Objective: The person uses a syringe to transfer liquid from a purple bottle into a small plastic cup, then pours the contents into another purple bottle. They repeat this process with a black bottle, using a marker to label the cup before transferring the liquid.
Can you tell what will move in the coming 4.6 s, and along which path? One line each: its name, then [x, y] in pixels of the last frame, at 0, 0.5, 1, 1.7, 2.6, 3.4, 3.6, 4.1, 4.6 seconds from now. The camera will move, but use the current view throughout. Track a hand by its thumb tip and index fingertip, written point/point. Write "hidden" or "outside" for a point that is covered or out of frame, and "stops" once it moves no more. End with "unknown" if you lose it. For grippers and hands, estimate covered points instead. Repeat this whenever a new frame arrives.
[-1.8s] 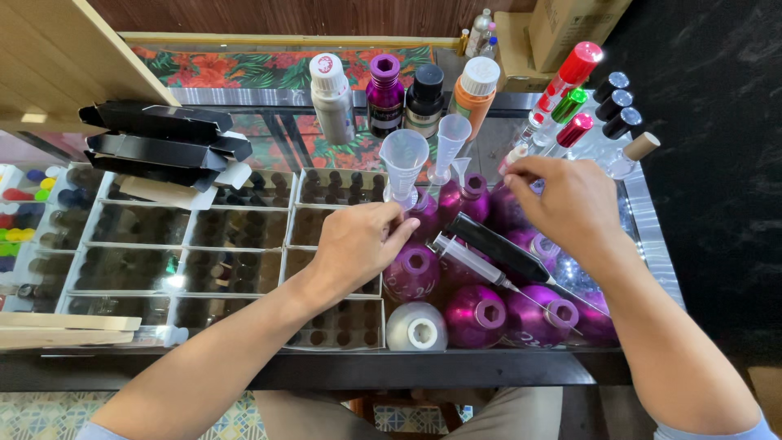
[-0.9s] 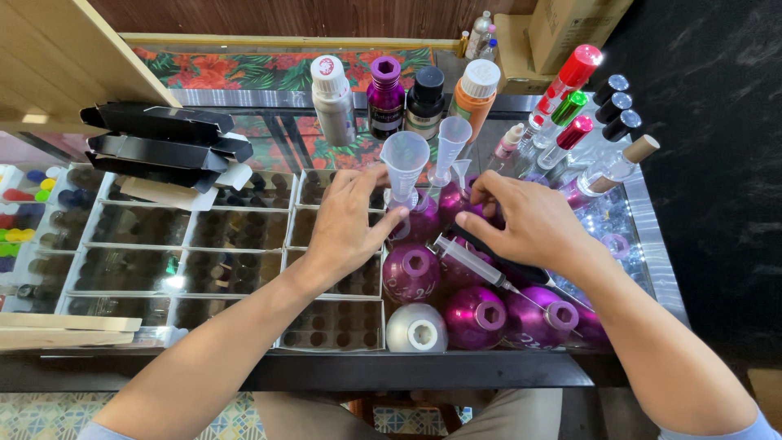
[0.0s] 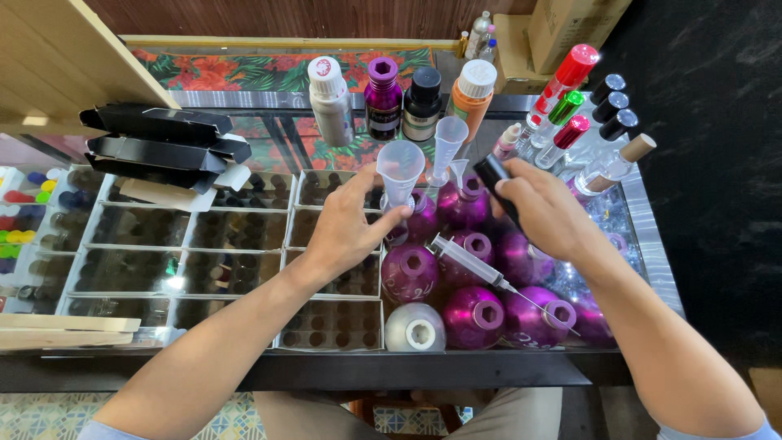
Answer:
large clear measuring cup: [400, 174] [400, 175] [380, 184] [391, 191] [404, 212] stops
black handheld electric mixer: [505, 192] [524, 181] [533, 177] [572, 155] [523, 168] stops
left hand: [412, 210]/[395, 168] [412, 199]/[398, 155] [382, 204]/[393, 176] [386, 208]/[404, 181] [398, 211]/[416, 200] stops
right hand: [498, 187]/[487, 194] [546, 130]/[505, 145] [576, 141]/[531, 132] [639, 150]/[601, 133] [565, 155]/[548, 141] [560, 155]/[549, 143] [560, 155]/[547, 143] [556, 154]/[546, 143] [552, 155]/[544, 144]

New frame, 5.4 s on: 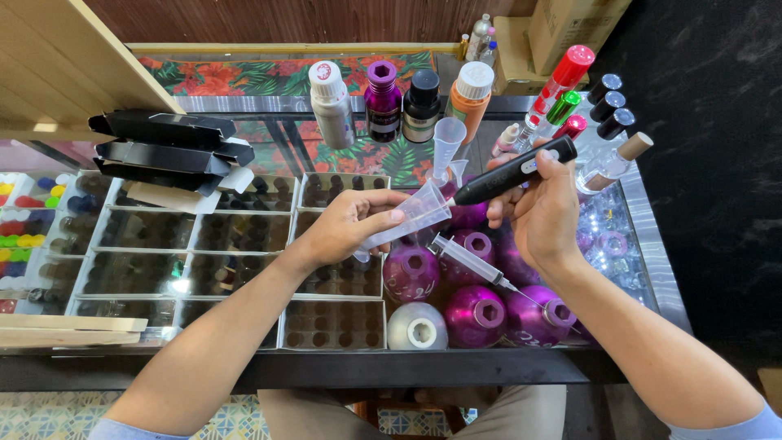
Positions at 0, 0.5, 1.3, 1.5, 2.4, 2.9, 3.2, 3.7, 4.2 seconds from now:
large clear measuring cup: [408, 215] [408, 215] [408, 217] [408, 217] [409, 217] [409, 217] [410, 216] [400, 196] [388, 178]
black handheld electric mixer: [516, 170] [516, 170] [514, 170] [515, 171] [516, 171] [516, 171] [524, 167] [552, 159] [574, 147]
left hand: [403, 216]/[417, 205] [404, 215]/[420, 205] [402, 218]/[418, 207] [405, 217]/[420, 206] [405, 218]/[421, 208] [405, 218]/[421, 207] [408, 220]/[420, 207] [414, 218]/[404, 177] [398, 201]/[388, 167]
right hand: [546, 154]/[541, 151] [549, 153]/[540, 148] [549, 152]/[538, 150] [550, 153]/[538, 150] [553, 152]/[536, 150] [556, 153]/[533, 152] [568, 149]/[546, 145] [606, 147]/[580, 137] [630, 146]/[594, 133]

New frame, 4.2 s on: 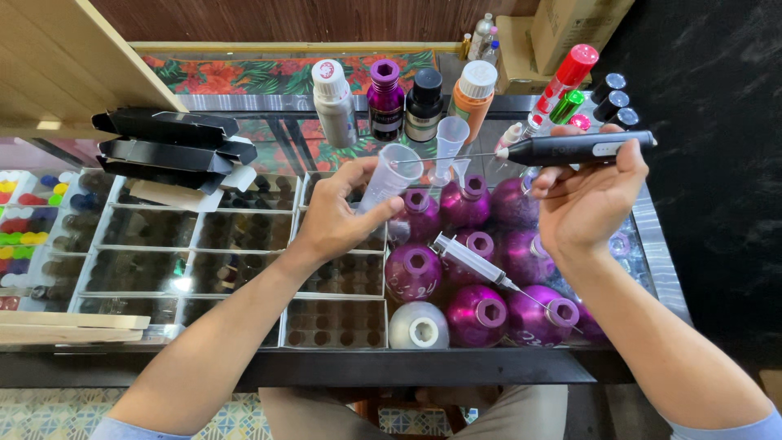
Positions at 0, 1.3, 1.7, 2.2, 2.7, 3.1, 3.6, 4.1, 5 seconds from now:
large clear measuring cup: [390, 178] [330, 159] [301, 144] stops
black handheld electric mixer: [577, 148] [496, 193] [494, 198] [508, 200] [528, 203] stops
purple bottle with black label: [386, 108] [386, 108] [386, 108] [386, 108] [386, 108] [386, 108] [393, 105] [400, 106] [403, 113]
purple screw cap: [385, 71] [385, 71] [385, 71] [385, 71] [385, 71] [385, 71] [393, 72] [401, 70] [407, 77]
silver bottle with white cap: [334, 105] [334, 105] [334, 105] [334, 105] [334, 105] [332, 102] [354, 101] [363, 103] [366, 109]
black bottle with black cap: [424, 105] [424, 105] [424, 105] [424, 105] [424, 105] [424, 105] [440, 105] [435, 101] [438, 96]
left hand: [399, 201]/[390, 167] [348, 190]/[324, 195] [324, 178]/[297, 187] [380, 205]/[354, 151] [400, 180]/[317, 125] [384, 147]/[306, 110] [381, 139]/[339, 95] [375, 135]/[352, 101] [415, 216]/[414, 204]
right hand: [633, 147]/[597, 134] [490, 206]/[497, 177] [498, 212]/[496, 179] [487, 152]/[492, 112] [468, 109]/[489, 66] [431, 102]/[425, 56] [438, 101]/[440, 68] [407, 86]/[397, 60] [444, 181]/[452, 116]

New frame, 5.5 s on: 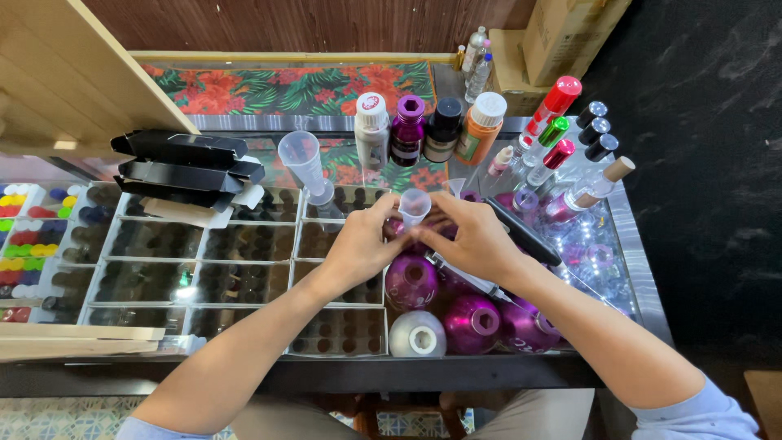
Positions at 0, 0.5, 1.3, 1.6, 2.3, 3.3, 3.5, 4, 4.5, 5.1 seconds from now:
small clear measuring cup: [413, 213] [389, 202] [376, 200] [378, 202] [381, 179] stops
clear syringe with needle: [474, 280] [452, 257] [455, 245] [455, 240] hidden [468, 240] stops
purple bottle with black label: [407, 137] [407, 137] [407, 137] [400, 136] [422, 228] stops
purple screw cap: [411, 106] [411, 106] [411, 106] [405, 108] [430, 206] [433, 215] stops
left hand: [421, 234]/[410, 211] [395, 224]/[385, 215] [376, 229]/[371, 218] [377, 230]/[371, 219] [376, 230]/[361, 217] [437, 261]/[433, 210] stops
right hand: [417, 233]/[416, 207] [441, 265]/[423, 224] [420, 207]/[419, 181] [403, 150]/[410, 106] [414, 223]/[429, 207] [423, 224]/[432, 197] [424, 224]/[427, 197] [424, 234]/[425, 195] [424, 229]/[435, 181] [433, 223]/[445, 173]

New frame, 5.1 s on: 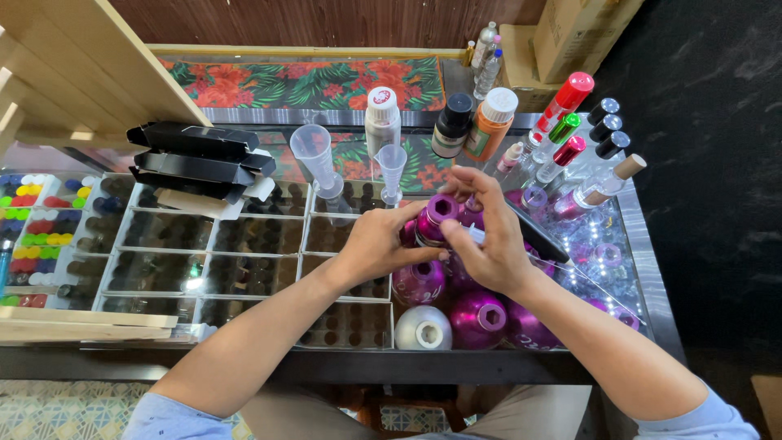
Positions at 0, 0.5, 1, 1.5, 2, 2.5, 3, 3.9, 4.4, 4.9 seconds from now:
clear syringe with needle: [477, 237] [473, 237] [474, 237] hidden hidden hidden [484, 226] [553, 160] [549, 164] [529, 178]
purple screw cap: [442, 208] [443, 209] [444, 209] [470, 188] [459, 203] [455, 207] [455, 207] [455, 207] hidden hidden
left hand: [447, 257]/[443, 203] [447, 258]/[444, 203] [446, 257]/[443, 205] [446, 257]/[440, 205] [447, 256]/[438, 206] [445, 258]/[435, 209] [446, 256]/[437, 208] [444, 258]/[440, 204] [438, 263]/[436, 218] [438, 266]/[437, 225]
right hand: [443, 217]/[456, 168] [435, 223]/[464, 161] [439, 226]/[451, 167] [468, 197]/[469, 168] [450, 222]/[449, 195] [465, 204]/[476, 200] [475, 234]/[475, 213] [589, 155]/[572, 147] [592, 152]/[580, 141] [567, 161]/[540, 149]

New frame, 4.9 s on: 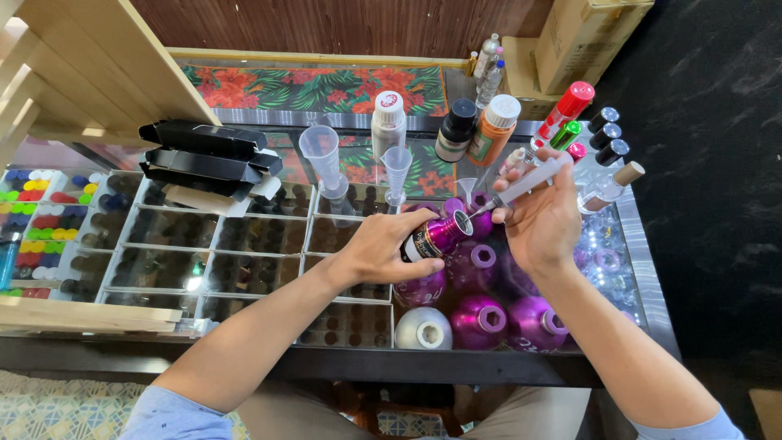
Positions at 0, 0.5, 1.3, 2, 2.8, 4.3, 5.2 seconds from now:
clear syringe with needle: [530, 181] [516, 189] [508, 188] [499, 182] [503, 170] [509, 163] [561, 167]
right hand: [568, 165]/[542, 154] [553, 168]/[519, 158] [544, 160]/[509, 170] [531, 153]/[509, 145] [526, 141]/[497, 153] [548, 133]/[498, 149] [596, 158]/[581, 146]

